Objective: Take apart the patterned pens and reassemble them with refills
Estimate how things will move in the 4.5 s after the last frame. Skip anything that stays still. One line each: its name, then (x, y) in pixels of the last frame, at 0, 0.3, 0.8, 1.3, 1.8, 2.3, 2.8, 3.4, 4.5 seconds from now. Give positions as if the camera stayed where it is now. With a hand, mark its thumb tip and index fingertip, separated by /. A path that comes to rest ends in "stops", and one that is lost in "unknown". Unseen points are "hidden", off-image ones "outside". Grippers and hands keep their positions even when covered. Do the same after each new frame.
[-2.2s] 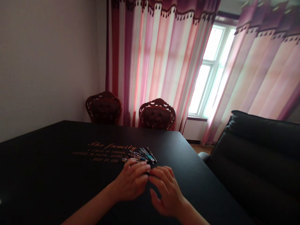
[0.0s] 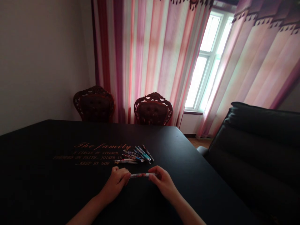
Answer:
red and white patterned pen barrel: (138, 176) (137, 176) (138, 176) (138, 178) (137, 177) (130, 171) (131, 176) (126, 174) (128, 173)
translucent white pen grip section: (150, 175) (151, 175) (151, 175) (150, 177) (149, 178) (158, 171) (161, 174) (154, 179) (156, 174)
white pen refill: hidden hidden hidden hidden hidden (149, 170) (154, 176) (147, 180) (145, 192)
left hand: (130, 174)/(126, 185) (130, 173)/(126, 185) (132, 173)/(127, 188) (133, 176)/(131, 183) (132, 174)/(130, 182) (127, 169)/(126, 176) (129, 175)/(129, 176) (123, 176)/(124, 174) (128, 186)/(128, 185)
right hand: (149, 175)/(149, 176) (149, 176)/(149, 175) (151, 176)/(150, 175) (150, 177)/(150, 177) (150, 174)/(150, 178) (159, 170)/(159, 171) (161, 172)/(162, 173) (156, 180)/(155, 178) (161, 174)/(160, 173)

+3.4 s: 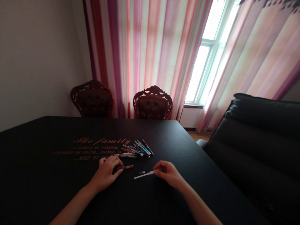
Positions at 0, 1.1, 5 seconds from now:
red and white patterned pen barrel: (125, 167) (127, 167) (124, 175)
white pen refill: (143, 176) (138, 186) (138, 186)
left hand: (122, 170)/(123, 168) (127, 179)/(127, 178) outside/(114, 224)
right hand: (155, 173)/(154, 171) (160, 167)/(159, 166) (156, 170)/(155, 171)

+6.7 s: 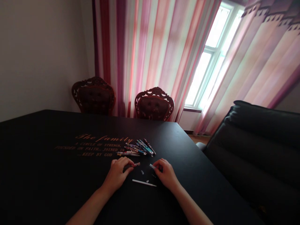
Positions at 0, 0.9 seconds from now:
right hand: (158, 169)/(154, 168) (148, 168)/(147, 168)

